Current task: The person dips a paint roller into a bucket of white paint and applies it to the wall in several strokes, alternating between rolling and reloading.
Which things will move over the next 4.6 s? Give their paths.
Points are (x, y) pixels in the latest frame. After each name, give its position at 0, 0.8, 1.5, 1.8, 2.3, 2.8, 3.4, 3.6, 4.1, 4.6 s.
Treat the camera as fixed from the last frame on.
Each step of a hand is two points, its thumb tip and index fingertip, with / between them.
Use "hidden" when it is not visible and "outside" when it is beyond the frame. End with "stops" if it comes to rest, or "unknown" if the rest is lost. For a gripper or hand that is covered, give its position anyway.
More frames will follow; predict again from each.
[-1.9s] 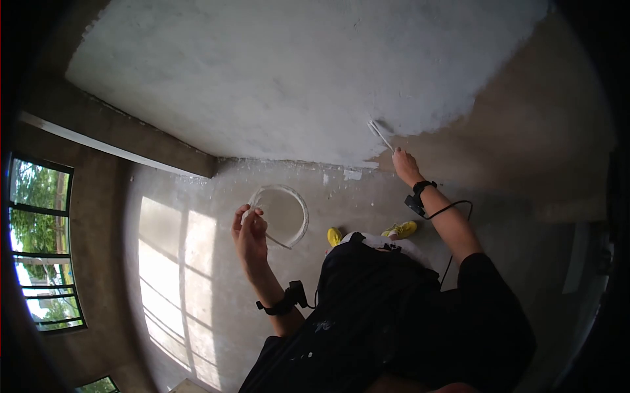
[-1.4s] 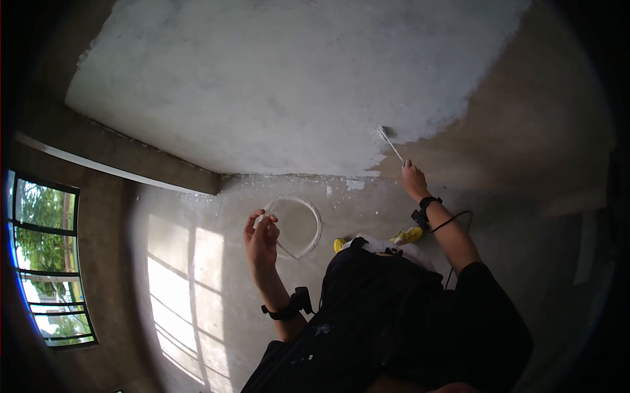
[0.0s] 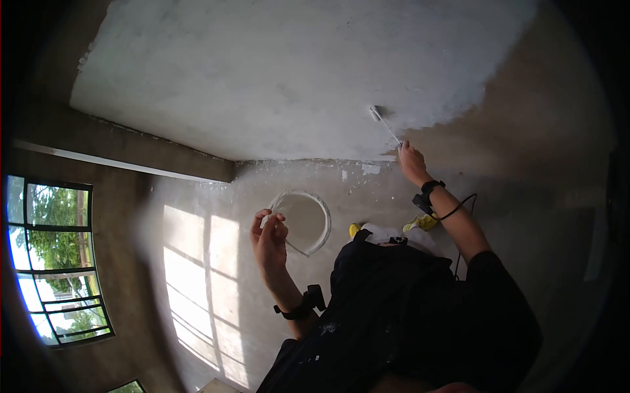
white paint bucket: (300, 222) (320, 205) (317, 210) (312, 211) (306, 213) (306, 211) (301, 213) (303, 217) (305, 209) (307, 202)
small paint roller with black handle: (393, 135) (397, 134) (425, 154) (415, 144) (410, 142) (408, 140) (413, 141) (436, 138) (429, 147) (466, 132)
left hand: (272, 217)/(269, 211) (296, 194)/(292, 187) (299, 210)/(298, 202) (289, 206)/(287, 200) (282, 207)/(279, 201) (284, 208)/(280, 201) (276, 211)/(272, 204) (277, 217)/(273, 209) unknown
right hand: (403, 150)/(408, 149) (412, 147)/(414, 146) (425, 161)/(428, 170) (414, 148)/(416, 157) (408, 143)/(410, 152) (407, 142)/(410, 152) (412, 145)/(414, 153) (433, 145)/(433, 155) (426, 149)/(428, 157) (468, 143)/(466, 159)

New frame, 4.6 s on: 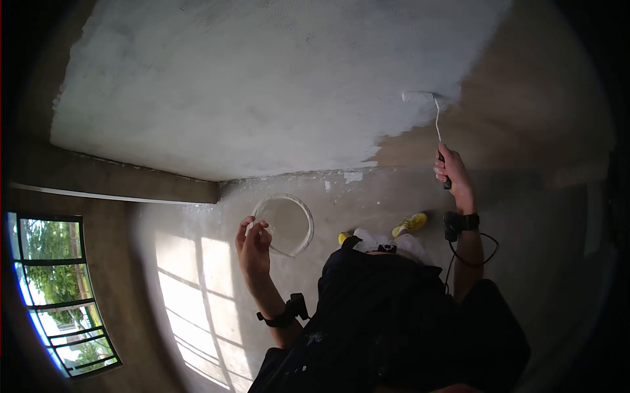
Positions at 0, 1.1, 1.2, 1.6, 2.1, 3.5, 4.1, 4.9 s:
small paint roller with black handle: (438, 134) (449, 88) (454, 62) (439, 65) (410, 142) (402, 144) (393, 143) (406, 166)
left hand: (256, 229)/(251, 222) (272, 221)/(267, 214) (272, 219)/(267, 212) (273, 219)/(269, 212) (267, 223)/(265, 218) (262, 220)/(263, 219) (268, 218)/(270, 216) (273, 210)/(276, 208)
right hand: (441, 145)/(441, 161) (450, 107)/(446, 131) (458, 82)/(452, 110) (436, 88)/(432, 110) (410, 153)/(410, 169) (402, 153)/(401, 172) (394, 151)/(395, 169) (407, 181)/(414, 196)

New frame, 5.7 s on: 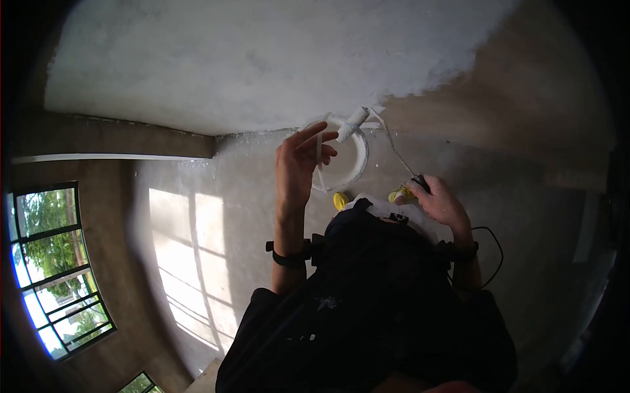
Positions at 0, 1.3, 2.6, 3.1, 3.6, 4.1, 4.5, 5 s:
white paint bucket: (333, 153) (361, 154) (361, 152) (358, 152) (357, 150) (359, 150) stops
small paint roller with black handle: (395, 150) (416, 155) (395, 168) stops
left hand: (302, 134)/(324, 126) (346, 128)/(353, 137) (351, 127)/(356, 136) (350, 127)/(355, 132) stops
right hand: (412, 184)/(419, 192) (424, 188)/(431, 199) (412, 195)/(416, 192) (412, 184)/(410, 193) (409, 196)/(406, 193) (408, 174)/(406, 194) (413, 170)/(406, 190) (419, 162)/(403, 184)

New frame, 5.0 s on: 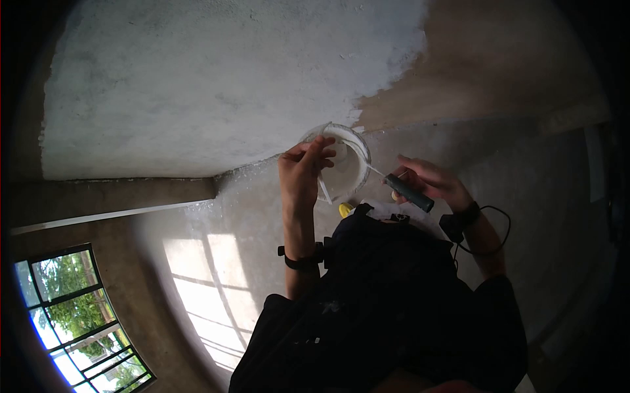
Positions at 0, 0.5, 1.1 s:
white paint bucket: (334, 162) (326, 160) (316, 164)
small paint roller with black handle: (374, 170) (366, 164) (353, 163)
left hand: (318, 141)/(322, 145) (302, 140)/(310, 145) (282, 145)/(291, 150)
right hand: (399, 157)/(389, 184) (407, 159)/(392, 174) (411, 156)/(400, 159)

